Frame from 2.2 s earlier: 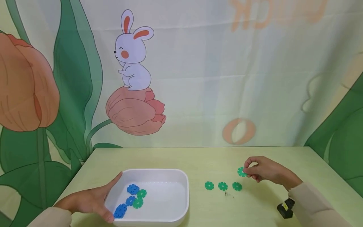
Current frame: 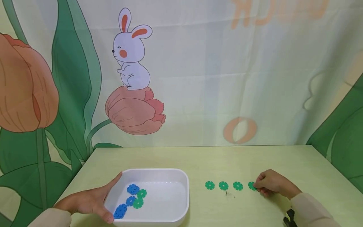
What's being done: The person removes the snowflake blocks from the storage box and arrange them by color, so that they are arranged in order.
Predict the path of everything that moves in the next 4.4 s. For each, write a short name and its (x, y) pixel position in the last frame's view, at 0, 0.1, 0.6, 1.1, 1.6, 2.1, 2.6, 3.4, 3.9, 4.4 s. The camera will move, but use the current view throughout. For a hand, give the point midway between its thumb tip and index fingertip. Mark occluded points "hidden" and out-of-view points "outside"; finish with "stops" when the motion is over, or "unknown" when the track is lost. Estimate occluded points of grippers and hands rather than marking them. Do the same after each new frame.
right hand: (250, 180) (250, 181) (240, 165) (202, 157) (168, 164) (148, 175) (143, 183) (141, 195) (145, 195) (145, 189)

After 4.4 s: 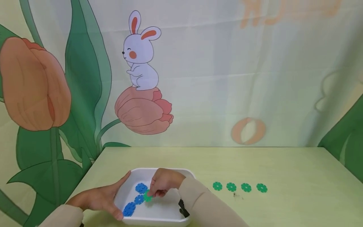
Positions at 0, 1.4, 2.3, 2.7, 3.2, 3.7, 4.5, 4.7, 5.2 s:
green snowflake block: (148, 197) (178, 176) (204, 171) (217, 169) (234, 169) (256, 172) (273, 182) (275, 184) (277, 188)
right hand: (153, 188) (183, 170) (207, 166) (219, 165) (235, 165) (253, 168) (269, 177) (271, 178) (273, 181)

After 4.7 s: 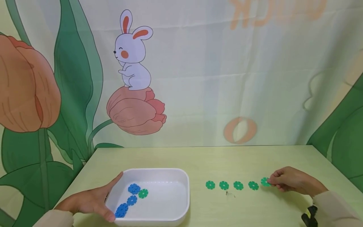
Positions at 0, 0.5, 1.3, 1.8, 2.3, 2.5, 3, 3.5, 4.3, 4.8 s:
right hand: (262, 176) (264, 180) (264, 181) (262, 174) (229, 159) (214, 157) (187, 157) (161, 166) (147, 182) (146, 186)

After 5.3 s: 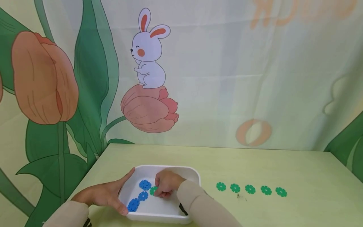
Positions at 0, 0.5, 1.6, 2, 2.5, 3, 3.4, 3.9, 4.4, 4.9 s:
green snowflake block: (154, 191) (153, 190) (154, 178) (171, 169) (194, 165) (211, 163) (227, 162) (246, 167) (266, 170) (284, 177)
right hand: (158, 186) (158, 186) (159, 173) (176, 165) (197, 161) (212, 159) (227, 158) (243, 161) (263, 165) (279, 172)

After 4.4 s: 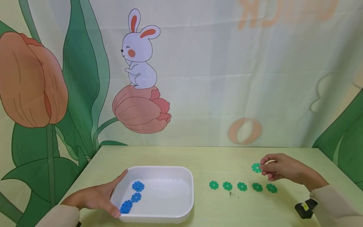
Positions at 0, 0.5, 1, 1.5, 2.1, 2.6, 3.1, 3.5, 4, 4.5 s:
green snowflake block: (256, 168) (274, 174) (283, 182) (286, 186) stops
right hand: (254, 163) (270, 168) (279, 176) (281, 181) (282, 182) (284, 180) (259, 165) (231, 160) (204, 155) (174, 156)

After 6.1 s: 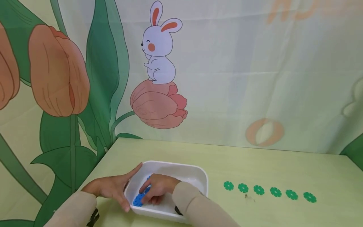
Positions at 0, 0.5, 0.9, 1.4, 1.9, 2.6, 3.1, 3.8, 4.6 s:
blue snowflake block: (140, 199) (141, 199) (154, 192) (160, 186) (176, 171) (200, 171) (217, 177) (234, 193) (231, 203)
right hand: (144, 192) (146, 192) (157, 186) (161, 177) (178, 167) (200, 166) (217, 170) (232, 185) (229, 194)

